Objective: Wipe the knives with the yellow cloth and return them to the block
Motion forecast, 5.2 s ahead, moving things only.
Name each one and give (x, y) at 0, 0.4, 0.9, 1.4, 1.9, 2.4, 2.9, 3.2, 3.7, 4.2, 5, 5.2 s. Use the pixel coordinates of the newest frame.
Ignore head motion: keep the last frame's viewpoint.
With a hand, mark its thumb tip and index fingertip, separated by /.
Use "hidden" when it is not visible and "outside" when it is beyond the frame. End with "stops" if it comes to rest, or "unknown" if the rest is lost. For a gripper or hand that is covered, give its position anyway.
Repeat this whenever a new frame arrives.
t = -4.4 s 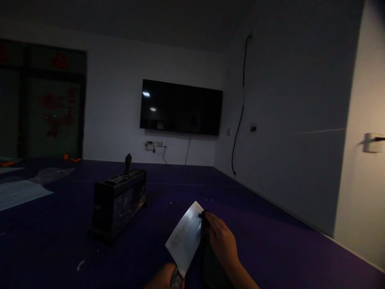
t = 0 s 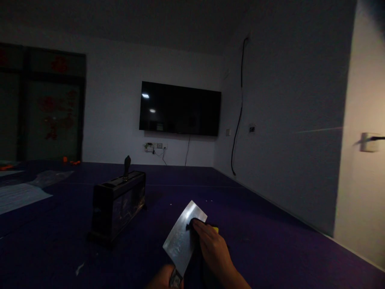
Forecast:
steel cleaver: hidden (180, 235) (181, 236) (190, 244) (186, 240) (178, 235) (182, 237) (189, 243) (186, 238) (177, 233) (186, 240) (189, 242)
yellow and dark gray cloth: (205, 245) (205, 246) (203, 247) (205, 246) (202, 248) (202, 250) (200, 250) (201, 248) (198, 249) stops
right hand: (204, 236)/(190, 226) (203, 237)/(190, 227) (201, 240)/(188, 230) (202, 239)/(187, 228) (199, 242)/(183, 232) (198, 245)/(184, 234) (195, 248)/(181, 238) (194, 246)/(179, 236) (191, 249)/(176, 241) (194, 251)/(179, 242) (187, 255)/(174, 247) (185, 255)/(172, 246)

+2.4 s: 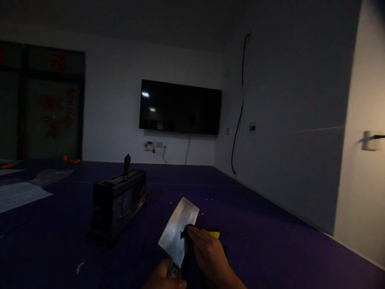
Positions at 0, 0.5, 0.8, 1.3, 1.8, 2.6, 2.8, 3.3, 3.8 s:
steel cleaver: (179, 233) (183, 235) (189, 241) (186, 237) (177, 231) (186, 238) (189, 241) (182, 233) (174, 230)
yellow and dark gray cloth: (203, 248) (200, 248) (201, 247) (199, 247) (199, 251) (198, 250) (198, 248) (196, 251) (196, 255)
left hand: (183, 285)/(179, 270) outside/(182, 275) outside/(186, 287) outside/(187, 279) (184, 284)/(178, 272) outside/(187, 277) (192, 286)/(190, 273) outside/(186, 277) (185, 278)/(179, 272)
right hand: (198, 243)/(184, 233) (195, 247)/(181, 236) (194, 244)/(179, 235) (191, 247)/(176, 240) (194, 249)/(179, 240) (188, 253)/(174, 245) (186, 253)/(173, 244) (186, 256)/(172, 249) (187, 264)/(173, 261)

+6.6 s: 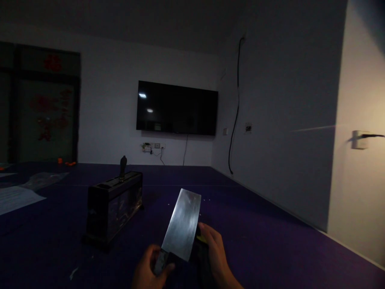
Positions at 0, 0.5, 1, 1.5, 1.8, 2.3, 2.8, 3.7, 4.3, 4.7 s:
steel cleaver: (182, 226) (186, 232) (174, 226) (172, 226) (171, 225) (169, 224) (173, 225) (175, 228) (174, 226) (176, 229)
right hand: (201, 227)/(193, 229) (196, 229)/(194, 237) (194, 229)/(193, 227) (189, 244)/(179, 240) (190, 250)/(177, 245) (190, 263)/(175, 259) (192, 258)/(178, 252) (196, 247)/(182, 239) (192, 265)/(178, 267) (196, 247)/(182, 242)

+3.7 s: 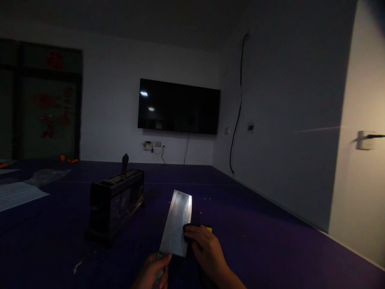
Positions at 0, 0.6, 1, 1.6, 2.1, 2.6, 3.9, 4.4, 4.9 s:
right hand: (197, 244)/(183, 236) (192, 263)/(178, 264) (196, 245)/(183, 240) (196, 251)/(183, 249) (200, 239)/(187, 229) (196, 249)/(184, 246) (200, 242)/(187, 236) (204, 233)/(192, 222) (200, 239)/(188, 233)

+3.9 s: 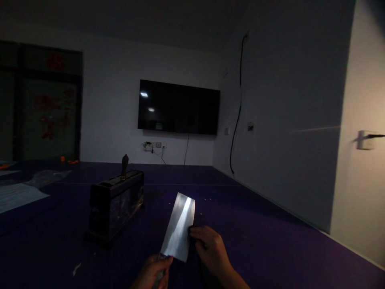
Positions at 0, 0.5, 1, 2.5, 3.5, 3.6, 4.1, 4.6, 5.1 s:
steel cleaver: (178, 229) (181, 230) (179, 230) (173, 224) (181, 231) (182, 232) (186, 239) (186, 238) (181, 232)
yellow and dark gray cloth: (202, 253) (204, 248) (202, 253) (197, 249) (200, 246) (200, 247) (209, 245) (206, 248) (199, 248)
right hand: (200, 243)/(187, 237) (204, 234)/(192, 223) (200, 240)/(188, 234) (192, 256)/(176, 249) (196, 248)/(182, 239) (198, 243)/(185, 234) (211, 225)/(201, 214) (205, 233)/(193, 223) (197, 245)/(182, 237)

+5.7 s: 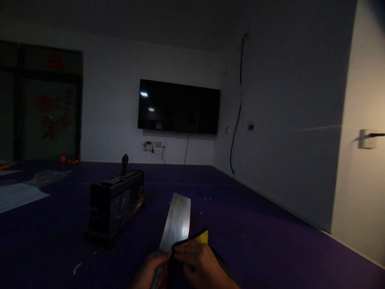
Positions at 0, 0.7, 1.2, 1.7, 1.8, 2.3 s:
steel cleaver: (176, 226) (176, 227) (175, 227) (182, 233) stops
left hand: (172, 247)/(166, 268) (171, 248)/(163, 271) (170, 248)/(164, 271) (171, 256)/(167, 277) stops
right hand: (185, 265)/(170, 264) (188, 261)/(171, 256) (185, 267)/(169, 264) (192, 253)/(177, 246) (195, 248)/(180, 240) (191, 255)/(175, 248)

